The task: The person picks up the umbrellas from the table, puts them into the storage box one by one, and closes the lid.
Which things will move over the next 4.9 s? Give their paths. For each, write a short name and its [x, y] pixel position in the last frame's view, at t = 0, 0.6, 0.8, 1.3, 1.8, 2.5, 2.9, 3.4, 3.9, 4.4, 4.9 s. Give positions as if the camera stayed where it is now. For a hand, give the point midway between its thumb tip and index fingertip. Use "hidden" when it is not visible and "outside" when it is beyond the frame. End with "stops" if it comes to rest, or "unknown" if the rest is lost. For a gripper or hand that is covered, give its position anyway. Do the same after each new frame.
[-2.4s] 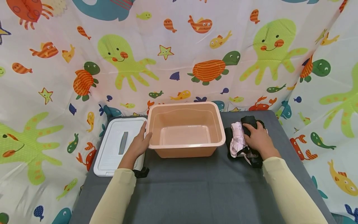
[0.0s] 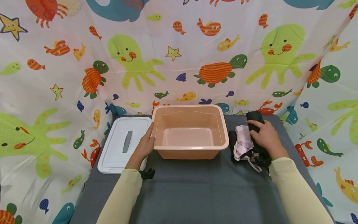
compact black folded umbrella: [257, 129] [255, 125] [252, 123] [242, 118] [232, 116] [219, 116] [212, 117] [206, 119] [198, 119] [192, 121] [187, 123]
right hand: [250, 125] [247, 123] [244, 122] [234, 117] [225, 115] [211, 116] [206, 118] [199, 120] [192, 121] [186, 122] [181, 125]

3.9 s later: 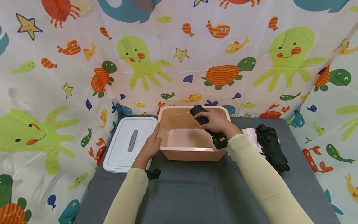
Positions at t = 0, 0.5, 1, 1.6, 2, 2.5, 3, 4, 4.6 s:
compact black folded umbrella: [205, 121] [198, 123] [193, 125] [188, 127] [186, 130] [185, 132] [182, 134] [175, 138] [176, 137]
right hand: [198, 123] [192, 124] [187, 126] [183, 128] [181, 129] [180, 131] [176, 132] [176, 130] [184, 127]

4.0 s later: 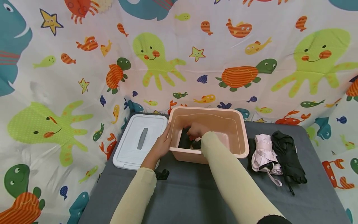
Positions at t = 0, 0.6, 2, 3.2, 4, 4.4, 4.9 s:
right hand: [187, 130] [196, 129] [224, 127] [259, 137] [274, 145] [281, 149] [283, 155]

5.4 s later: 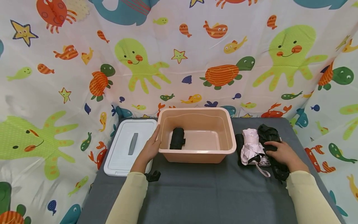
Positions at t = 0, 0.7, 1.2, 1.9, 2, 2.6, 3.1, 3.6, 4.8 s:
larger loosely folded black umbrella: [274, 151] [274, 151] [277, 148] [274, 139] [273, 138] [264, 132] [253, 126] [240, 122] [216, 121]
right hand: [266, 148] [265, 146] [268, 141] [264, 134] [264, 133] [256, 128] [246, 126] [236, 122] [210, 121]

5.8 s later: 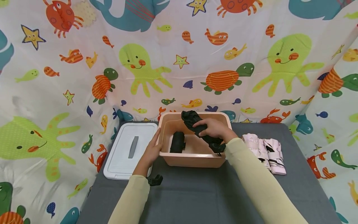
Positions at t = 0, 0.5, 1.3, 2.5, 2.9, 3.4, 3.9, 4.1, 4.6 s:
larger loosely folded black umbrella: [201, 129] [199, 133] [194, 138] [188, 141] stops
right hand: [197, 130] [196, 133] [192, 138] [191, 138] [192, 138] [194, 134] [200, 131] [205, 130] [218, 126]

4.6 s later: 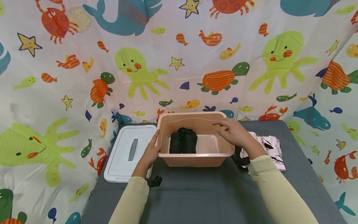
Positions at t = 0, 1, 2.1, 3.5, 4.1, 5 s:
pink folded umbrella: [249, 149] [249, 149] [248, 149] [250, 145] [248, 138] [230, 127]
right hand: [215, 127] [240, 134] [243, 146] [244, 143] [242, 136] [225, 127]

